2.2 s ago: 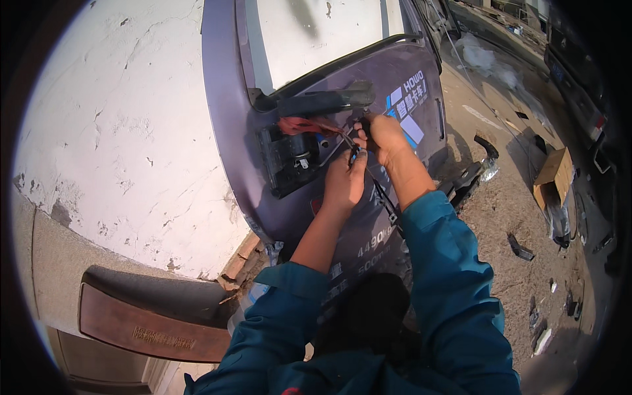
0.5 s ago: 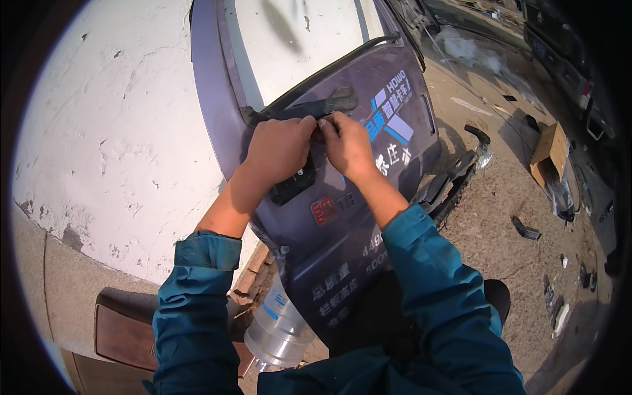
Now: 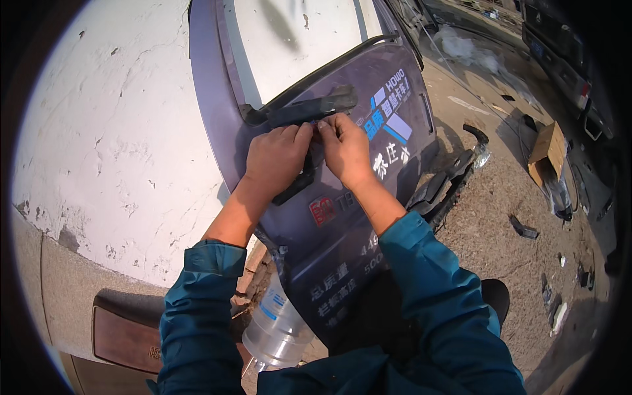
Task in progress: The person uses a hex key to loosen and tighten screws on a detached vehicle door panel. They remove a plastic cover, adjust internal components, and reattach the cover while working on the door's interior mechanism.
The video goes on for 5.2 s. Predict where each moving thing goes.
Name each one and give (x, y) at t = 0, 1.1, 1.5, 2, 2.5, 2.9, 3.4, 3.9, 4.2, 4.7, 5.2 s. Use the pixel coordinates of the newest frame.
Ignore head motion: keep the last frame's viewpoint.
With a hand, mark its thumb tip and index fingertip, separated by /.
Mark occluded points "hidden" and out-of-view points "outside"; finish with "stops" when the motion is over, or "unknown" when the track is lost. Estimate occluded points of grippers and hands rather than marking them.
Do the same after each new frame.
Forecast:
silver L-shaped hex key: hidden (340, 153) (348, 161) (324, 156) (318, 162) (331, 174) (331, 177) (327, 168) (326, 167) (352, 163) (352, 157)
left hand: (303, 140)/(304, 133) (271, 133)/(266, 126) (259, 140)/(256, 138) (265, 140)/(260, 143) (267, 139)/(261, 143) (268, 139)/(262, 143) (266, 137)/(260, 140) (268, 140)/(264, 143) (332, 164)/(347, 178) (329, 155)/(341, 162) (324, 153)/(338, 160)
right hand: (322, 123)/(323, 130) (358, 168)/(360, 169) (370, 181)/(371, 176) (318, 155)/(317, 155) (324, 147)/(318, 150) (350, 184)/(353, 187) (347, 184)/(352, 189) (347, 169)/(348, 173) (361, 172)/(353, 164) (373, 176)/(374, 177) (363, 154)/(359, 165)

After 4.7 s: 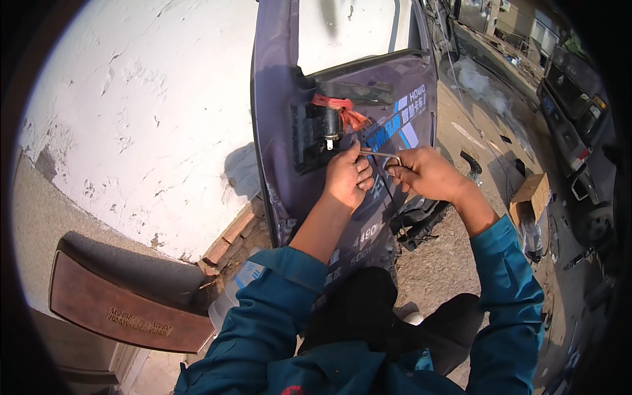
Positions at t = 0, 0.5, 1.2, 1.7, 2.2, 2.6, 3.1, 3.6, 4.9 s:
silver L-shaped hex key: (377, 154) (380, 149) (372, 154) (373, 153) (375, 148) (375, 147) (380, 153) (367, 145) (365, 137)
left hand: (356, 141)/(365, 150) (352, 138)/(363, 148) (354, 141)/(366, 149) (355, 141)/(367, 151) (354, 139)/(367, 149) (353, 139)/(366, 148) (352, 139)/(366, 146) (345, 135)/(358, 143) (331, 137)/(346, 147)
right hand: (396, 172)/(395, 173) (394, 149)/(384, 158) (402, 171)/(392, 151) (403, 171)/(396, 162) (402, 144)/(394, 163) (398, 143)/(388, 153) (404, 164)/(398, 158) (409, 152)/(394, 143) (379, 172)/(379, 163)

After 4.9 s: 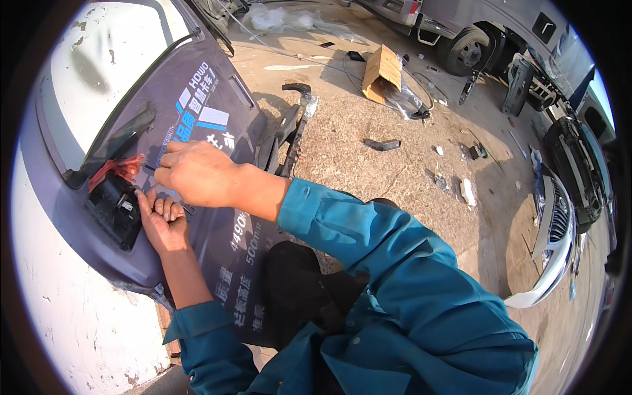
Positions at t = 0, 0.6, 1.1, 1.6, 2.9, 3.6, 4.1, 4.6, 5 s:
silver L-shaped hex key: (151, 170) hidden hidden (150, 194) (155, 192) (202, 188) (197, 167) (195, 185) (206, 146)
left hand: (135, 193)/(152, 188) (139, 196)/(144, 200) (131, 194)/(136, 195) (143, 199)/(144, 192) (143, 196)/(141, 194) (141, 199)/(143, 199) (146, 197)/(148, 198) (142, 199)/(143, 196) (142, 196)/(142, 193)
right hand: (175, 191)/(170, 183) (166, 207)/(166, 196) (149, 204)/(149, 190) (169, 190)/(166, 183) (174, 183)/(169, 177) (223, 184)/(225, 181) (218, 172)/(211, 164) (220, 186)/(216, 180) (222, 163)/(220, 164)

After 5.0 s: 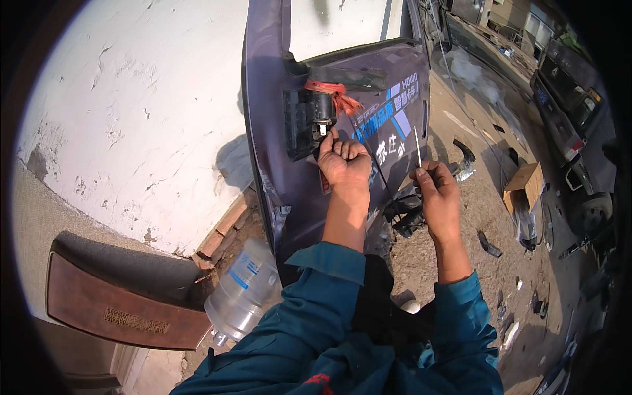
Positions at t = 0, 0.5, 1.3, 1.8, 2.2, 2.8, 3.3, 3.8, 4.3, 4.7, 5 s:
silver L-shaped hex key: (418, 150) (414, 157) (412, 196) (436, 174) (306, 40) (286, 47) (293, 43) (303, 46) (276, 47) (282, 52) (289, 70)
left hand: (326, 131)/(331, 130) (330, 130)/(334, 127) (346, 126)/(355, 125) (360, 188)/(372, 207) (234, 126)/(246, 126) (236, 130)/(242, 124) (234, 132)/(239, 125) (232, 132)/(238, 127) (231, 116)/(231, 98) (273, 46)/(281, 43) (260, 47)/(273, 42)
right hand: (419, 172)/(415, 171) (414, 178)/(412, 176) (413, 214)/(411, 212) (429, 185)/(429, 181) (317, 65)/(321, 58) (296, 68)/(304, 65) (305, 67)/(305, 64) (306, 69)/(308, 69) (289, 70)/(295, 65) (287, 71)/(290, 66) (311, 94)/(306, 89)

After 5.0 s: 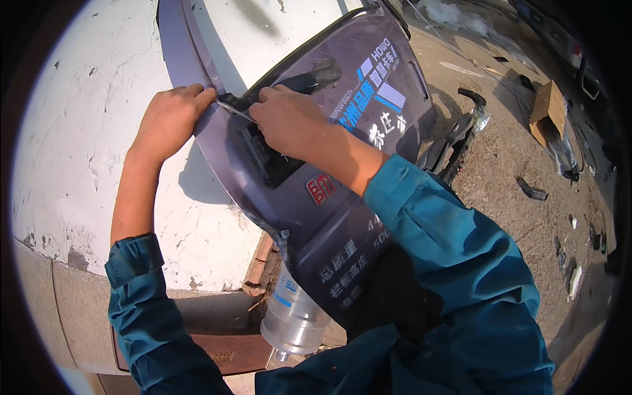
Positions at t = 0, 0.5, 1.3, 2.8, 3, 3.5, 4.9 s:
silver L-shaped hex key: (234, 110) (230, 123) (252, 157) (232, 136) (238, 111) (235, 108) (247, 95)
left hand: (199, 106)/(208, 94) (191, 125)/(195, 113) (238, 195)/(232, 206) (200, 149)/(190, 155) (205, 102)/(193, 110) (213, 81)/(207, 85) (228, 66)/(223, 70)
right hand: (265, 120)/(261, 116) (262, 127)/(265, 125) (280, 144)/(286, 147) (272, 124)/(267, 122) (267, 122)/(268, 120) (261, 128)/(267, 124) (270, 123)/(274, 120)

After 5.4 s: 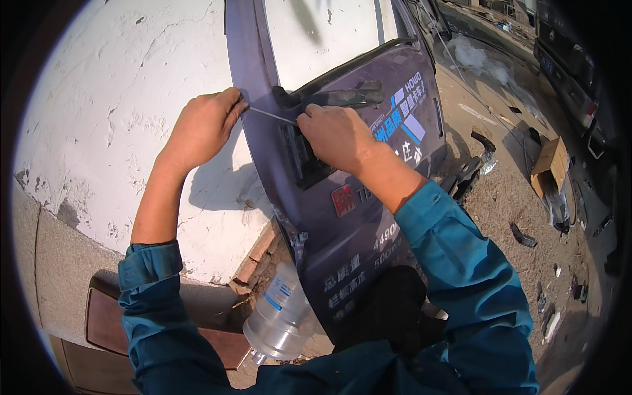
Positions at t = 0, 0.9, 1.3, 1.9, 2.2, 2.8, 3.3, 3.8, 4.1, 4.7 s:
silver L-shaped hex key: (271, 115) (312, 189) (388, 246) (439, 286) (434, 287) (487, 247) (345, 137) (345, 132) (334, 121) (338, 118)
left hand: (243, 105)/(232, 108) (391, 212)/(385, 197) (308, 246)/(310, 238) (263, 241)/(264, 234) (254, 248)/(256, 243) (274, 246)/(280, 243) (327, 188)/(335, 184) (330, 128)/(343, 131) (315, 122)/(331, 127) (316, 120)/(329, 120)
right hand: (317, 131)/(313, 129) (317, 165)/(325, 161) (392, 203)/(393, 200) (451, 289)/(450, 290) (436, 304)/(439, 301) (490, 258)/(489, 255) (391, 156)/(390, 151) (367, 137)/(370, 136) (349, 115)/(343, 140) (356, 135)/(357, 145)

